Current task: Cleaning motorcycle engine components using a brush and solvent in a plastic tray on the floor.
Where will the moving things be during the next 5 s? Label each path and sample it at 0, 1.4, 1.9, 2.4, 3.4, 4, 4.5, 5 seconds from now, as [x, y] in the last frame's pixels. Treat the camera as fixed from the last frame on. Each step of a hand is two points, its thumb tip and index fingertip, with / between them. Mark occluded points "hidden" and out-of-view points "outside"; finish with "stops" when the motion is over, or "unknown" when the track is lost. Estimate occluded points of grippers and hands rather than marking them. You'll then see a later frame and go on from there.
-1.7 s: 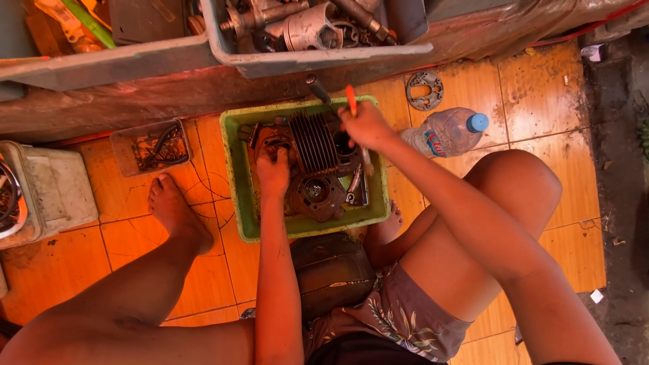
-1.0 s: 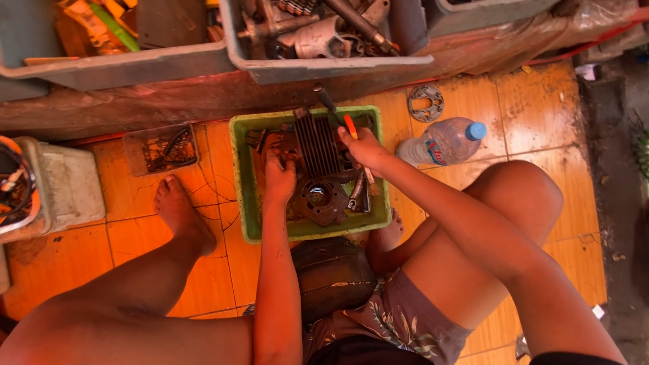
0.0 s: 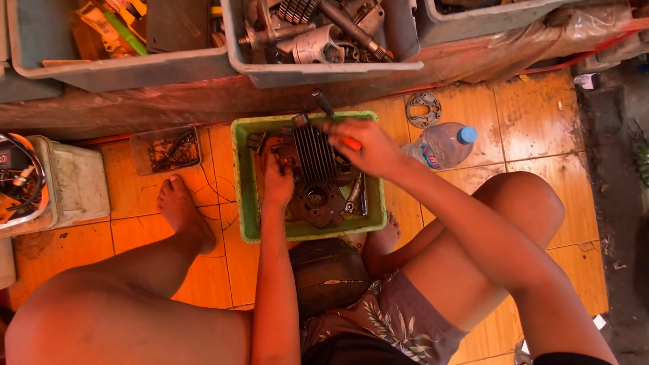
orange-handled paintbrush: [337, 136] [360, 135] [326, 151] [329, 161] [320, 146] [316, 146] [307, 156] [333, 220]
right hand: [336, 148]/[333, 146] [361, 131]/[362, 132] [322, 161]/[319, 150] [324, 175]/[320, 170] [310, 156]/[307, 151] [307, 157]/[310, 160] [320, 174]/[314, 168] [340, 219]/[328, 218]

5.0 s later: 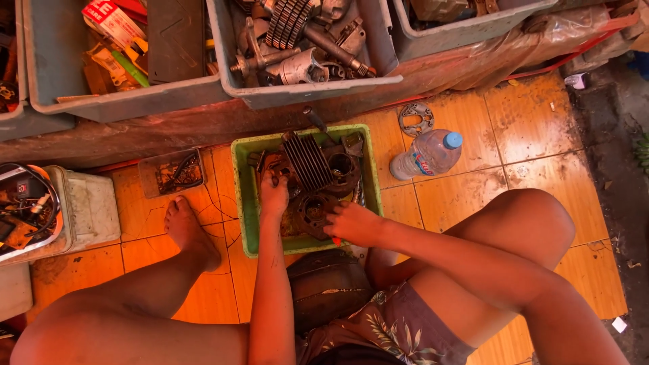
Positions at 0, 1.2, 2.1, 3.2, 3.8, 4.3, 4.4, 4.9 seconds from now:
orange-handled paintbrush: [334, 228] [324, 204] [336, 204] [333, 195] [326, 183] [323, 176] [322, 168] [317, 156]
right hand: [340, 227]/[328, 226] [339, 213]/[322, 207] [345, 211]/[334, 205] [342, 203]/[329, 200] [324, 191]/[316, 188] [316, 182]/[310, 181] [319, 170]/[313, 170] [311, 162]/[305, 165]

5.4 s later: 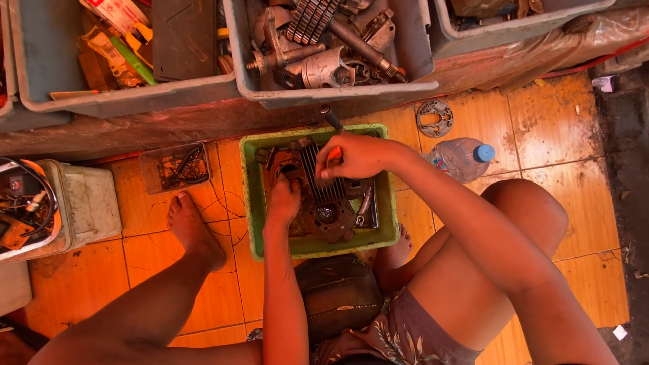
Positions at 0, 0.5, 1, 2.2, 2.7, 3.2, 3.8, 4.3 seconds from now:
orange-handled paintbrush: [332, 158] [350, 208] [354, 269] [370, 306] [351, 301] [378, 287] [390, 273] [386, 208]
right hand: [320, 178]/[320, 174] [328, 200]/[330, 201] [333, 228]/[326, 226] [332, 236]/[331, 234] [327, 236]/[328, 230] [338, 215]/[337, 211] [363, 188]/[371, 182] [366, 188]/[362, 179]

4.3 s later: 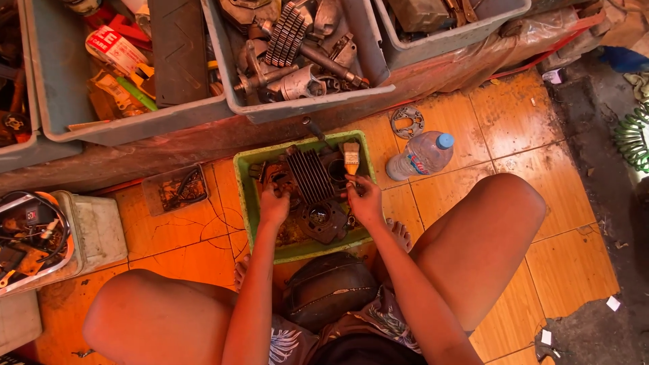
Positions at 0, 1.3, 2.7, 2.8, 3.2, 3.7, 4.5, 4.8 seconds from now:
orange-handled paintbrush: [352, 170] [340, 187] stops
finned engine cylinder block: [303, 176] [308, 176] [303, 171] [307, 175] [305, 174] [286, 180] stops
clear plastic bottle with blue cap: [421, 156] [426, 149] [407, 134] [396, 135] [390, 128] [348, 135] [352, 139] [358, 126]
left hand: [287, 190]/[271, 184] [290, 185]/[270, 172] [292, 184]/[283, 175] [294, 186]/[284, 176] [294, 185]/[285, 176] [297, 186]/[288, 173] [296, 190]/[294, 178] [303, 195]/[296, 181]
right hand: [350, 184]/[346, 176] [410, 153]/[443, 152] [357, 158]/[344, 149] [350, 151]/[337, 142] [342, 157]/[335, 151] [305, 169]/[306, 165] [309, 170]/[308, 162] [314, 171]/[311, 162]

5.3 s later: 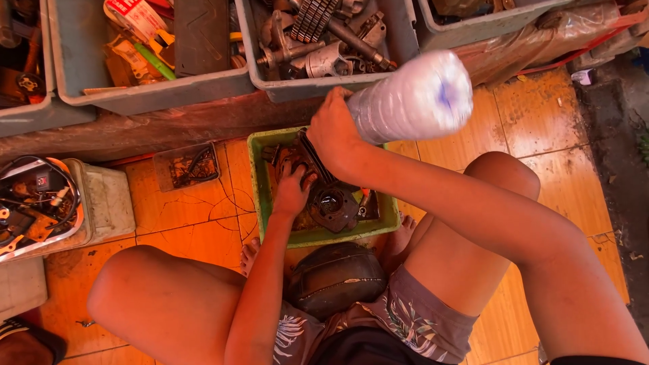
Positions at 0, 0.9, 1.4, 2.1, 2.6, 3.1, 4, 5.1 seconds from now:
finned engine cylinder block: [311, 162] [320, 159] [320, 162] [321, 157] [316, 150] [321, 164] [317, 179] [316, 176]
clear plastic bottle with blue cap: [393, 107] [421, 139] [441, 138] [435, 154] [435, 154] [435, 154] [435, 154] [459, 123]
left hand: [310, 183]/[305, 168] [313, 187]/[307, 171] [309, 188]/[305, 172] [308, 185]/[303, 167] [312, 179]/[309, 165] [315, 179]/[309, 168] [336, 187]/[321, 172] [344, 193]/[329, 158]
right hand: [339, 138]/[338, 130] [395, 150]/[391, 120] [422, 145]/[449, 129] [338, 177]/[359, 139] [314, 168]/[344, 134] [329, 162]/[337, 150] [379, 204]/[396, 213] [402, 157]/[383, 139]

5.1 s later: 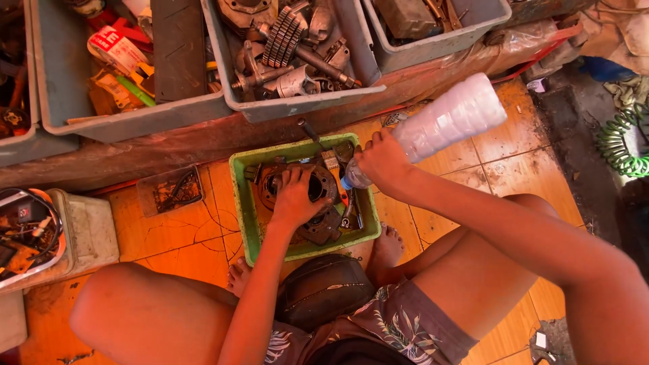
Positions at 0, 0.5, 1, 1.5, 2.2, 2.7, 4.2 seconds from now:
finned engine cylinder block: [301, 187] [300, 187] [300, 188] [297, 187] [295, 189] [297, 189] [316, 192]
clear plastic bottle with blue cap: [428, 130] [418, 127] [416, 127] [412, 148] [349, 112] [343, 110] [339, 169]
left hand: [328, 201]/[313, 169] [328, 200]/[315, 169] [326, 200]/[313, 167] [327, 201]/[305, 169] [326, 204]/[293, 174] [322, 199]/[289, 174] [302, 144]/[291, 165]
right hand: [381, 165]/[362, 150] [365, 166]/[360, 157] [364, 151]/[359, 149] [363, 173]/[360, 170] [307, 163]/[308, 160] [304, 147]/[306, 148] [338, 183]/[329, 146]

